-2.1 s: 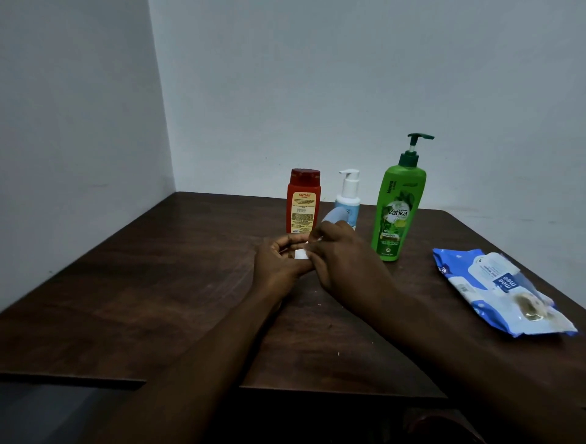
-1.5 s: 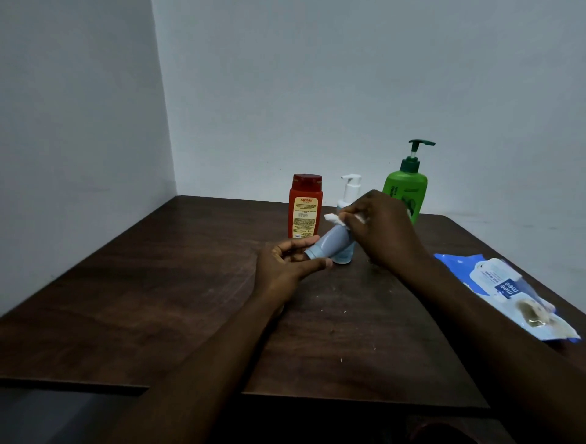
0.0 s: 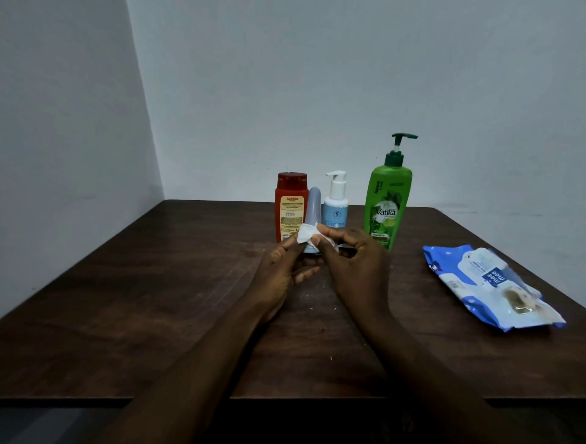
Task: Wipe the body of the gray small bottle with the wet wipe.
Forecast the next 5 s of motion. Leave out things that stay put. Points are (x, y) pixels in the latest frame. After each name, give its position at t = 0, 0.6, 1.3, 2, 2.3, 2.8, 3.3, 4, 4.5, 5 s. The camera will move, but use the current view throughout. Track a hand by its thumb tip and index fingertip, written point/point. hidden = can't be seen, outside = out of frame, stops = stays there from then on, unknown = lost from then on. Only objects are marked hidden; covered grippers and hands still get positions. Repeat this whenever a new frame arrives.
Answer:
small gray bottle: (313, 216) (315, 219) (315, 225) (314, 224) (315, 223) (315, 232) (315, 228) (306, 227) (300, 225) (308, 224)
white wet wipe: (309, 234) (303, 219) (308, 195) (304, 239) (304, 237) (317, 208) (323, 192) (321, 223) (312, 251) (326, 223)
left hand: (306, 239)/(317, 228) (312, 239)/(327, 235) (309, 241)/(322, 233) (305, 246)/(317, 233) (301, 242)/(317, 232) (307, 239)/(320, 234) (304, 238)/(317, 233) (298, 237)/(318, 235) (309, 228)/(312, 232) (313, 236)/(305, 221)
right hand: (318, 238)/(324, 220) (316, 220)/(319, 212) (315, 191)/(315, 186) (328, 257)/(314, 235) (326, 251)/(314, 232) (337, 208)/(325, 197) (331, 191)/(325, 182) (321, 221)/(330, 210) (311, 249)/(320, 236) (330, 218)/(337, 201)

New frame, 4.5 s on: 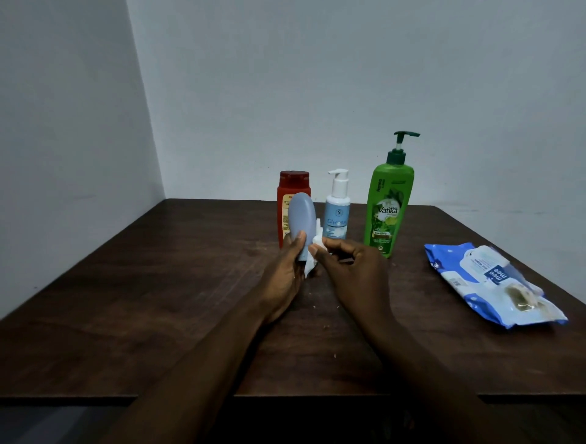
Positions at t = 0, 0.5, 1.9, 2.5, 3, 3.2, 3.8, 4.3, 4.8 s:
small gray bottle: (302, 223) (311, 222) (307, 234) (313, 227) (303, 221) (297, 221) (299, 218) (292, 223) (300, 225)
white wet wipe: (315, 249) (329, 222) (321, 218) (330, 243) (327, 242) (320, 247) (321, 246) (305, 257) (317, 257)
left hand: (312, 226)/(314, 230) (316, 234)/(308, 219) (315, 241)/(307, 219) (318, 242)/(316, 224) (312, 234)/(309, 226) (308, 237)/(306, 228) (306, 237)/(305, 225) (301, 233)/(308, 226) (300, 234)/(309, 226)
right hand: (314, 247)/(322, 235) (332, 216)/(339, 199) (339, 217)/(332, 202) (333, 231)/(333, 214) (328, 237)/(330, 221) (325, 241)/(324, 226) (330, 242)/(329, 225) (318, 256)/(315, 242) (324, 251)/(323, 236)

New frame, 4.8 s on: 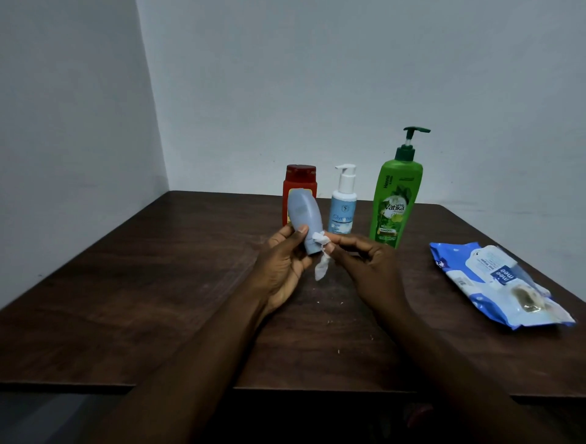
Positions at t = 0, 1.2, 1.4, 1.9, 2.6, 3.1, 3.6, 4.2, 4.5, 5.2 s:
small gray bottle: (306, 220) (330, 256) (328, 251) (326, 253) (320, 252) (325, 251) (325, 253) (316, 242) (325, 235) (326, 228)
white wet wipe: (322, 253) (355, 227) (354, 226) (348, 234) (330, 248) (345, 231) (333, 227) (333, 266) (356, 238) (333, 244)
left hand: (306, 228)/(315, 221) (338, 264)/(330, 236) (337, 260)/(327, 233) (337, 256)/(325, 232) (331, 255)/(325, 235) (334, 250)/(323, 227) (328, 244)/(318, 226) (309, 228)/(297, 212) (313, 232)/(299, 222) (325, 238)/(333, 238)
right hand: (330, 247)/(329, 232) (358, 233)/(353, 221) (358, 233)/(354, 219) (352, 238)/(356, 221) (336, 250)/(326, 230) (348, 228)/(343, 216) (341, 232)/(344, 218) (338, 271)/(341, 259) (359, 244)/(362, 232) (337, 252)/(341, 240)

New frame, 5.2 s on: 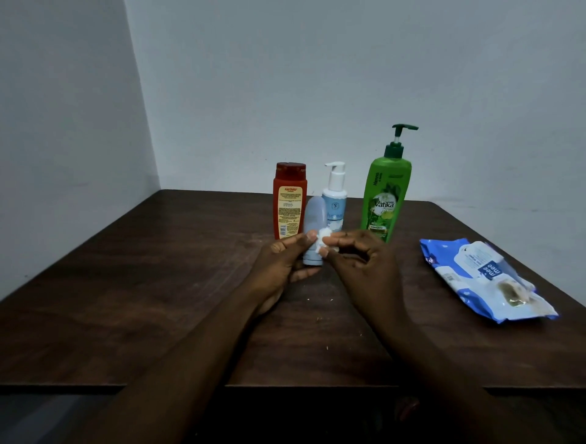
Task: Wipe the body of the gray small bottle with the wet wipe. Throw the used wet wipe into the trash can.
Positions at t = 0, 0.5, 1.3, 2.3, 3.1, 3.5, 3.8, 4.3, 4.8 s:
small gray bottle: (315, 225) (311, 224) (305, 223) (286, 221) (257, 208) (242, 223) stops
white wet wipe: (321, 242) (318, 245) (328, 243) (314, 240) (310, 258) (310, 260) (309, 260) (309, 259) (358, 269)
left hand: (314, 235)/(322, 235) (310, 231)/(318, 230) (308, 234)/(314, 229) (298, 229)/(300, 222) (261, 220)/(251, 205) (248, 232)/(236, 219) (249, 232)/(240, 220) (232, 213)/(222, 204) (344, 278)/(342, 264)
right hand: (326, 249)/(330, 237) (324, 256)/(327, 242) (333, 249)/(331, 235) (320, 250)/(323, 233) (314, 264)/(316, 248) (314, 266)/(316, 248) (312, 266)/(314, 249) (312, 265)/(315, 248) (360, 261)/(359, 254)

